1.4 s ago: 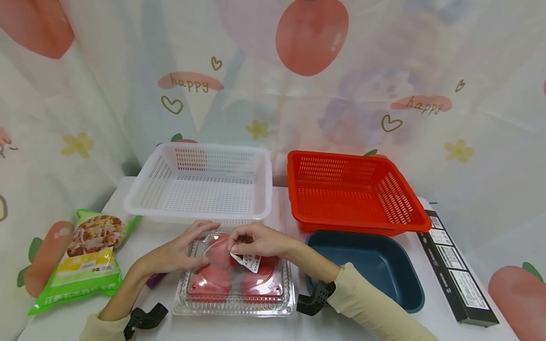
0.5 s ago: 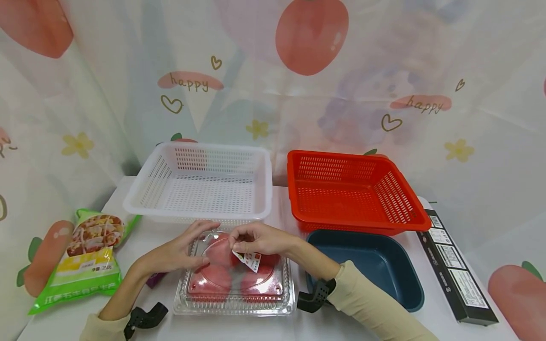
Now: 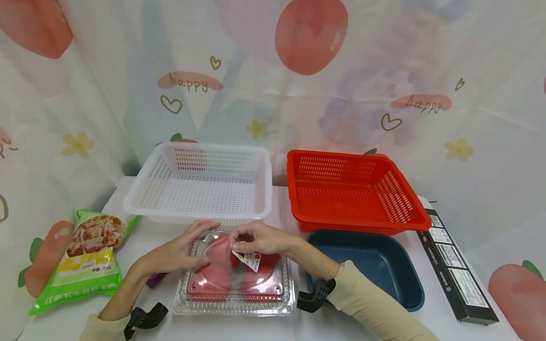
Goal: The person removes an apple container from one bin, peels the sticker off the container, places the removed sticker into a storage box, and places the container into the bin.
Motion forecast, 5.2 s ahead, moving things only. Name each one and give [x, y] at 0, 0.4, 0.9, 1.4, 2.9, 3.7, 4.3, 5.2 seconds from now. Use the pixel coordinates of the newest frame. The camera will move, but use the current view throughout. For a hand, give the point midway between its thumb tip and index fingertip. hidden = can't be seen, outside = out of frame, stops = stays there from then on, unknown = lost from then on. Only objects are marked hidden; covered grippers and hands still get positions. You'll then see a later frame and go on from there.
white printed fruit sticker: [248, 259] [244, 257] [240, 246] [250, 244] [319, 253] [341, 265] [339, 269] [339, 271]
right hand: [244, 249] [243, 248] [243, 239] [260, 240] [327, 247] [346, 262] [343, 267] [342, 268]

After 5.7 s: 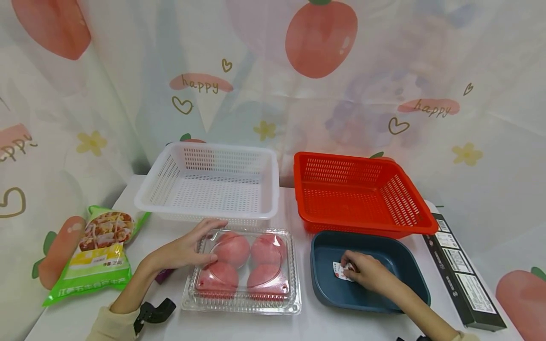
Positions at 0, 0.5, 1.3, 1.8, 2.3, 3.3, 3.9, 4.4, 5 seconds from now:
right hand: [351, 270] [360, 272] [366, 273] [351, 253] [299, 245] [287, 238] [287, 240] [287, 244] [287, 245]

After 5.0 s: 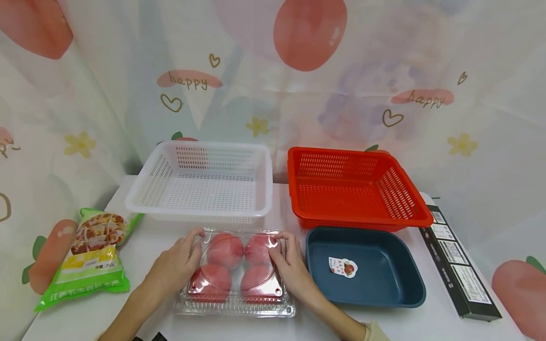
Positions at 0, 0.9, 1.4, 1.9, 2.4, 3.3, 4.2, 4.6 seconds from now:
clear plastic container of four apples: [237, 269] [236, 270] [236, 270] [237, 271] [235, 275] [231, 260] [227, 241] [222, 233]
left hand: [215, 239] [215, 240] [215, 239] [211, 234] [208, 237] [189, 230] [183, 220] [179, 213]
right hand: [281, 242] [283, 241] [285, 240] [289, 237] [291, 240] [291, 228] [289, 210] [285, 201]

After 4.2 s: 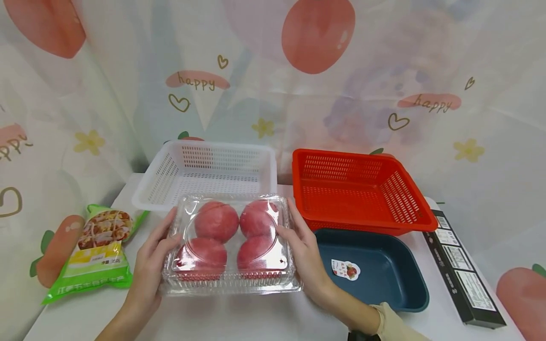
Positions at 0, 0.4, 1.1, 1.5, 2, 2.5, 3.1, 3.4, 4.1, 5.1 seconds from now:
clear plastic container of four apples: [232, 241] [227, 232] [227, 225] [225, 211] [225, 185] [224, 171] [216, 171] [215, 175] [215, 181] [215, 180]
left hand: [189, 219] [185, 211] [186, 203] [187, 190] [187, 168] [191, 151] [191, 151] [193, 158] [196, 163] [197, 166]
right hand: [293, 210] [290, 202] [288, 195] [284, 183] [278, 160] [273, 151] [263, 153] [260, 157] [256, 162] [256, 164]

